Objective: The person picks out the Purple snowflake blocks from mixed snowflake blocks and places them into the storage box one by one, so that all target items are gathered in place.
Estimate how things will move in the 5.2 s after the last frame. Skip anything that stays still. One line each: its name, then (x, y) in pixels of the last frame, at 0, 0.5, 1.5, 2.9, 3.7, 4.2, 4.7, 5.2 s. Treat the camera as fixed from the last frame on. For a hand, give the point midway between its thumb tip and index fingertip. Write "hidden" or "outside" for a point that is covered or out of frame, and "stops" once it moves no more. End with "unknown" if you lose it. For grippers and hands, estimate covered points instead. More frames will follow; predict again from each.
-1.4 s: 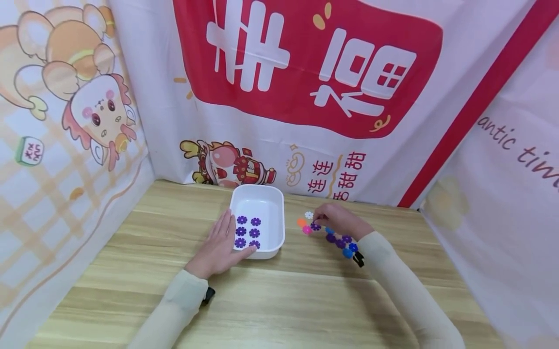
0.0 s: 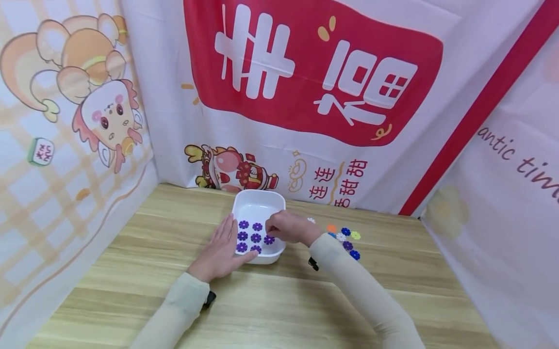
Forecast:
purple snowflake block: (332, 244) (332, 244) (332, 244) (332, 243) (329, 244) (330, 245) (326, 237) (304, 221)
right hand: (264, 236) (263, 243) (302, 228) (326, 246) (325, 244) (326, 244) (324, 234) (302, 217)

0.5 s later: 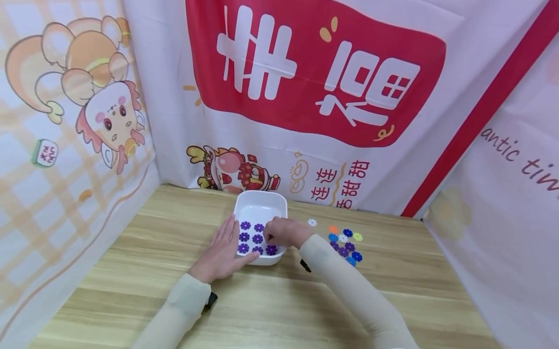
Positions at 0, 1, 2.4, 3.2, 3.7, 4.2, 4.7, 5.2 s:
purple snowflake block: (335, 246) (335, 246) (334, 245) (331, 245) (332, 246) (327, 238) (306, 222) (280, 221)
right hand: (265, 244) (304, 229) (328, 247) (326, 246) (328, 245) (325, 235) (304, 218) (275, 217)

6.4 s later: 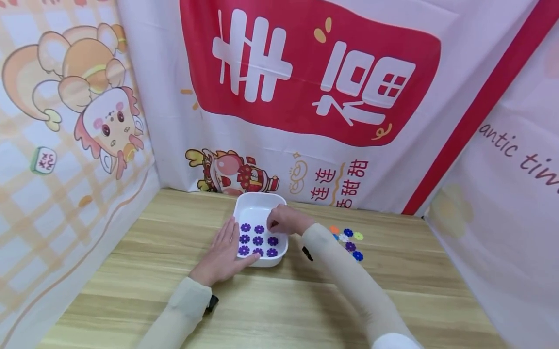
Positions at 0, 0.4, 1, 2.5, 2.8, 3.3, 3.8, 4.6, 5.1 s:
purple snowflake block: (344, 252) (344, 252) (344, 252) (343, 249) (340, 247) (341, 249) (335, 241) (300, 222) (280, 219)
right hand: (265, 230) (288, 221) (339, 242) (335, 250) (335, 250) (337, 247) (331, 238) (295, 219) (275, 215)

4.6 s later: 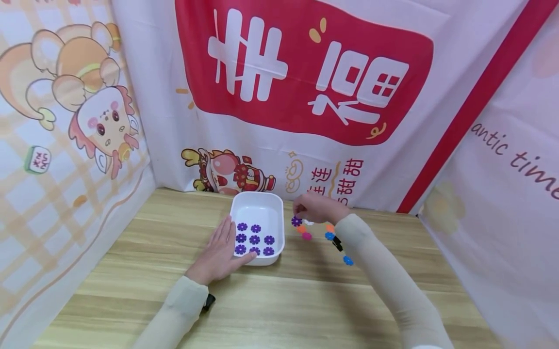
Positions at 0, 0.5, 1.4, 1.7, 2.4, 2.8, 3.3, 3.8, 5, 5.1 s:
purple snowflake block: (296, 221) (277, 218) (268, 226) stops
purple snowflake block: (346, 244) (346, 244) (346, 244) (346, 244) (346, 244) (346, 244) (346, 244) (347, 244) (330, 228) (320, 225)
right hand: (292, 218) (271, 214) (262, 222) (262, 223) (283, 214) (321, 223) (342, 240) (341, 244) (325, 225) (315, 221)

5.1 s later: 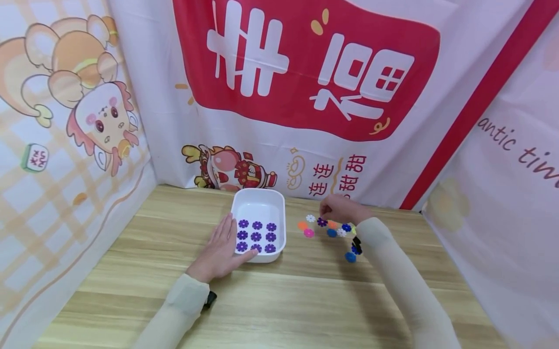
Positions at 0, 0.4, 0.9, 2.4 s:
purple snowflake block: (322, 222) (294, 208) (273, 205) (271, 217)
right hand: (317, 218) (290, 205) (268, 202) (270, 207)

